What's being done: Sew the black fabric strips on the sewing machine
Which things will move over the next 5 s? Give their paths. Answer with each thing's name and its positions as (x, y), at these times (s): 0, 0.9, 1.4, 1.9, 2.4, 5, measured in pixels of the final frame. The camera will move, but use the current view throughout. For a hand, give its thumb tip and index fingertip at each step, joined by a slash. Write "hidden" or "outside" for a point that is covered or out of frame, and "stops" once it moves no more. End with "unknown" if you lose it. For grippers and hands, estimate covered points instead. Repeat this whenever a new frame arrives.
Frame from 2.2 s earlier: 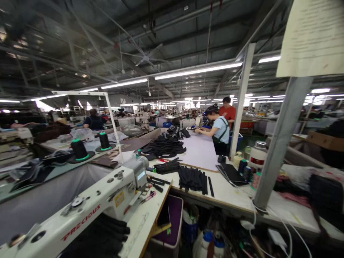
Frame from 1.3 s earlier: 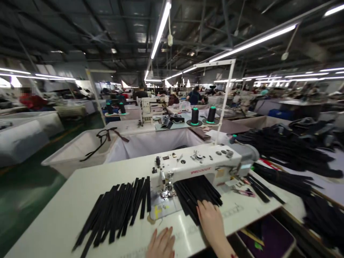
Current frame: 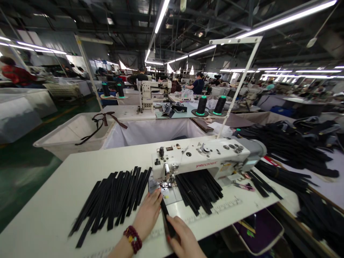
black fabric strip: (167, 218) (164, 207) (165, 211) (165, 207) (163, 196) hidden
left hand: (156, 206)/(164, 196) (156, 202)/(162, 191) (157, 206)/(163, 196) (156, 204)/(163, 194) (157, 200)/(162, 190) (154, 212)/(159, 201)
right hand: (172, 236)/(165, 218) (173, 230)/(164, 219) (171, 238)/(166, 228) (168, 231)/(166, 223) (167, 213)/(163, 208) unknown

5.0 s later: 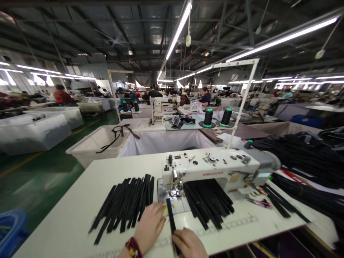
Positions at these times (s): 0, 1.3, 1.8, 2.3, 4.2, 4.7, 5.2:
black fabric strip: hidden (173, 216) (172, 209) (171, 200) hidden hidden hidden
left hand: (163, 218)/(168, 208) (166, 215)/(172, 205) (166, 210)/(171, 201) (166, 206)/(170, 198) (166, 188)/(172, 187) (155, 212)/(163, 205) (167, 210)/(171, 201)

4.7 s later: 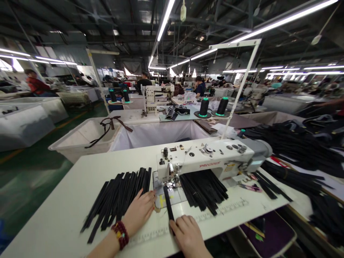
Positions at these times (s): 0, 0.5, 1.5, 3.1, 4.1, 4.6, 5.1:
black fabric strip: (170, 211) (170, 206) (169, 206) (165, 186) hidden hidden hidden
left hand: (151, 206)/(159, 198) (163, 202)/(167, 193) (164, 206)/(168, 196) (163, 198)/(166, 188) unknown
right hand: (175, 227)/(170, 223) (171, 218)/(168, 213) (173, 227)/(170, 221) (177, 219)/(171, 212) (178, 219)/(171, 213) unknown

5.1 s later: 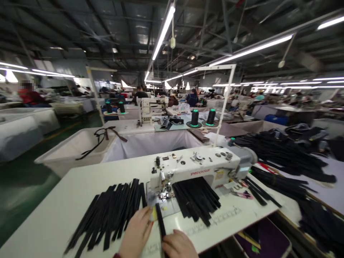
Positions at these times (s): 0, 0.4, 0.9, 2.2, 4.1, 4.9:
black fabric strip: hidden (163, 221) (162, 219) (161, 208) hidden hidden
black fabric strip: hidden hidden hidden hidden (200, 210) (168, 227)
left hand: (151, 223)/(156, 211) (157, 220)/(161, 207) (158, 216)/(161, 206) (155, 211)/(160, 201) (152, 237)/(163, 226) (154, 225)/(159, 211)

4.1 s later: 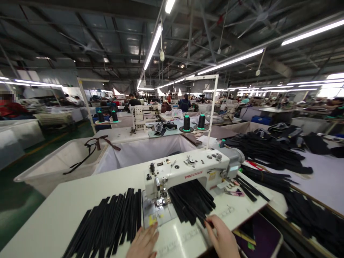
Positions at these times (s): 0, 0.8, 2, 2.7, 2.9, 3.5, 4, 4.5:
black fabric strip: (197, 214) (166, 235) (160, 230) (160, 227) (159, 221) (157, 212) (156, 209) (157, 208)
left hand: (151, 249)/(161, 235) (151, 235)/(156, 219) (153, 225)/(158, 213) (152, 225)/(158, 213) (152, 222)/(157, 211) (153, 219)/(157, 209) stops
right hand: (209, 223)/(206, 223) (176, 251)/(170, 247) (167, 252)/(161, 245) (163, 252)/(160, 243) (161, 245)/(159, 236) (160, 224)/(157, 220) (160, 216)/(155, 212) (160, 217)/(156, 214)

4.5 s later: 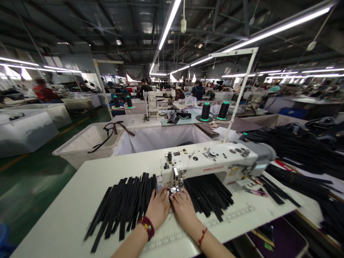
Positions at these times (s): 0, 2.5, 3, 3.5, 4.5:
black fabric strip: (170, 193) hidden (155, 201) (203, 249) (211, 244)

